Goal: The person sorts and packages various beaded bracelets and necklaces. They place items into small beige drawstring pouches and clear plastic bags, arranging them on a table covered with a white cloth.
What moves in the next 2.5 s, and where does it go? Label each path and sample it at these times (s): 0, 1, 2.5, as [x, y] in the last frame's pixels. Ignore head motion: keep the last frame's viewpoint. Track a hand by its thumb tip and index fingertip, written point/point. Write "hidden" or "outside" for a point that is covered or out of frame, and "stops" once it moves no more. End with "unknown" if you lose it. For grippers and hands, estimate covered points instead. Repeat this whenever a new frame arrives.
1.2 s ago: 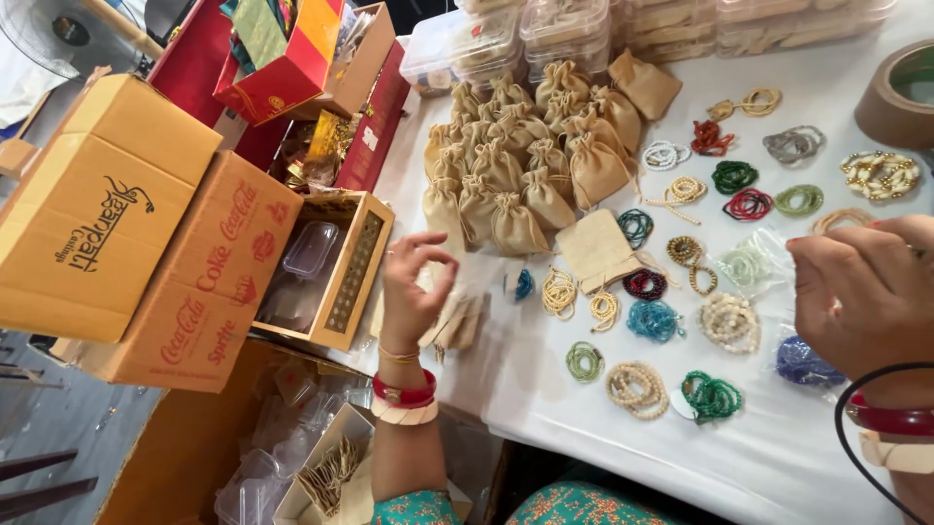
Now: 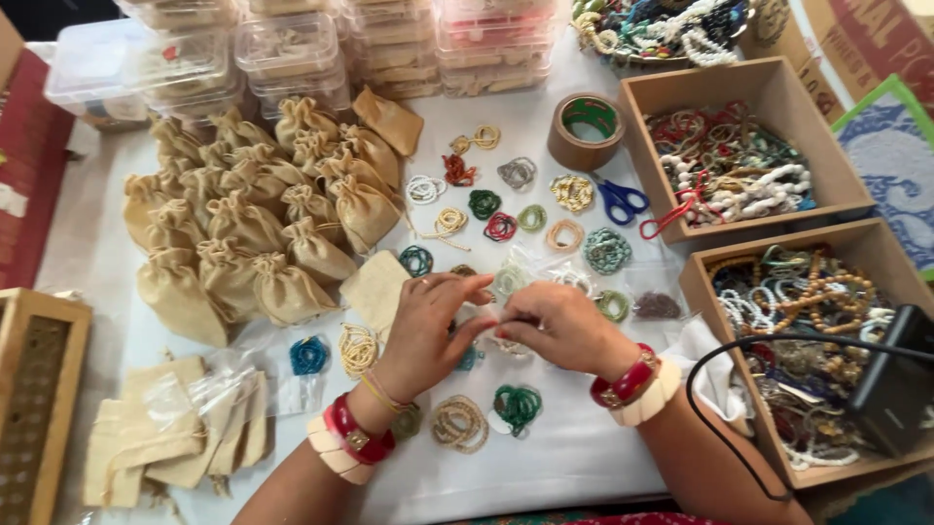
small clear plastic bag: [496, 308] [479, 313] [467, 324]
left hand: [491, 330]/[491, 281] [481, 332]/[475, 262] [466, 324]/[481, 308]
right hand: [501, 331]/[510, 326] [489, 321]/[486, 318] [484, 337]/[472, 336]

